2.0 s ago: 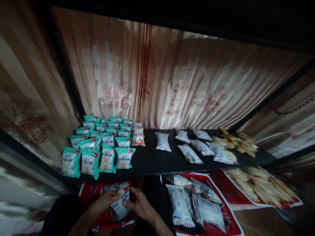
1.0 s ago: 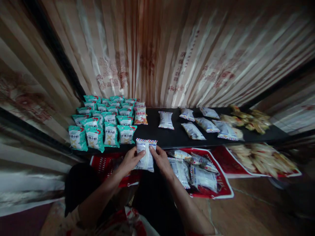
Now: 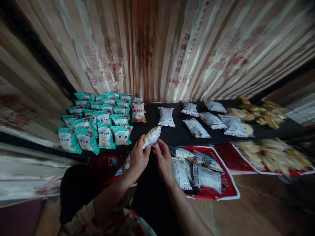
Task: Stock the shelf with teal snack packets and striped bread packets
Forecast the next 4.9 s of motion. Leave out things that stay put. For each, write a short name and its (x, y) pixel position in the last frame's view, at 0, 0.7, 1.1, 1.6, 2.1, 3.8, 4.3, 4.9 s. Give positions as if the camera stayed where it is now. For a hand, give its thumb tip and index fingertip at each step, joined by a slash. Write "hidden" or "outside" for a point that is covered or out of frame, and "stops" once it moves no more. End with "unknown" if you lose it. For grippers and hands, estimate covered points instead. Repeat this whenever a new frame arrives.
striped bread packet: (152, 137) (153, 128) (146, 121) (140, 117) stops
striped bread packet: hidden hidden hidden hidden hidden hidden (124, 159) (119, 174)
left hand: (148, 146)/(144, 135) (150, 151)/(151, 136) (149, 145)/(147, 132) (145, 138)/(143, 127) (144, 137)/(141, 126) unknown
right hand: (157, 145)/(158, 140) (153, 134)/(153, 131) (148, 124)/(148, 123) (143, 119)/(143, 117) (142, 119)/(144, 115) unknown

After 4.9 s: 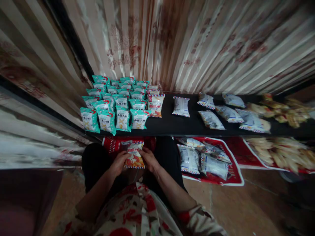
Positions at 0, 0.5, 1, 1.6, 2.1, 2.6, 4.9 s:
striped bread packet: (134, 155) (151, 156) (164, 138) (162, 117) (157, 113) (155, 112) (155, 115)
left hand: (131, 156)/(131, 154) (148, 156)/(148, 155) (159, 144)/(159, 140) (158, 135)/(154, 122) stops
right hand: (139, 150)/(139, 148) (156, 150)/(156, 144) (168, 139)/(167, 134) (165, 118)/(166, 114) (160, 117)/(161, 113) (158, 116)/(160, 112) (131, 143)/(131, 147)

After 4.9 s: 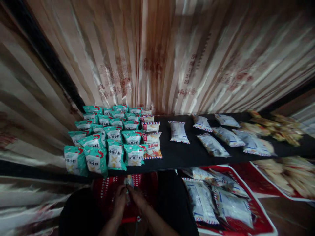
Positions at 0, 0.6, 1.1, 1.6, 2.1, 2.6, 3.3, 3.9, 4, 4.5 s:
striped bread packet: (128, 187) (136, 202) (147, 211) (162, 199) (169, 205) (171, 164) (159, 148) (154, 149) stops
right hand: (127, 184)/(126, 187) (140, 206)/(139, 197) (158, 233)/(148, 212) (172, 201)/(182, 177) (172, 211)/(164, 191) (172, 175)/(172, 165) (161, 157)/(161, 151) (156, 158)/(159, 147) (156, 158)/(157, 148) (152, 160)/(157, 149)

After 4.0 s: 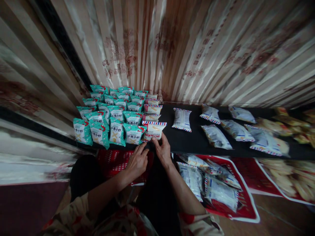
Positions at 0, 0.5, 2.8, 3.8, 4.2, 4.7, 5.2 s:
striped bread packet: (182, 119) (182, 119) (182, 119) (183, 117) (192, 124) (193, 146) (190, 160)
left hand: (145, 157)/(150, 150) (139, 150)/(145, 145) (148, 149)/(153, 146) (144, 161)/(152, 161) (140, 175)/(149, 174) (160, 205)/(171, 201) outside
right hand: (154, 138)/(157, 131) (150, 140)/(157, 131) (167, 109)/(161, 106) (177, 124)/(183, 116) (207, 129)/(200, 126) (216, 160)/(201, 149) (217, 177)/(198, 164)

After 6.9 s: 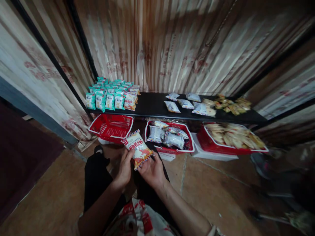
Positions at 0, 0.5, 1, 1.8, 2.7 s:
striped bread packet: (137, 149) (157, 167) (165, 161) (170, 124) (150, 88)
right hand: (150, 151)/(143, 149) (167, 176)/(167, 174) (176, 165)/(173, 162) (174, 126)/(171, 126) (150, 91)/(151, 92)

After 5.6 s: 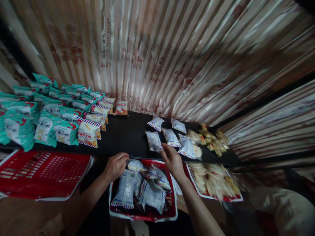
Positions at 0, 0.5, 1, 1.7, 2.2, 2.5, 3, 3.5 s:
striped bread packet: (154, 141) (153, 144) (140, 160) (133, 155) (134, 135) (131, 126) (123, 111) (121, 112)
left hand: (123, 160)/(130, 161) (119, 166)/(126, 166) (138, 165)/(140, 160) (131, 159)/(133, 151) (131, 137)/(131, 130) (129, 124)/(129, 123) (119, 119)/(117, 112) (118, 122)/(119, 114)
right hand: (161, 150)/(161, 145) (153, 155)/(154, 143) (152, 168)/(147, 163) (142, 167)/(138, 160) (134, 141)/(134, 141) (131, 129)/(130, 130) (123, 117)/(123, 117) (129, 112)/(130, 112)

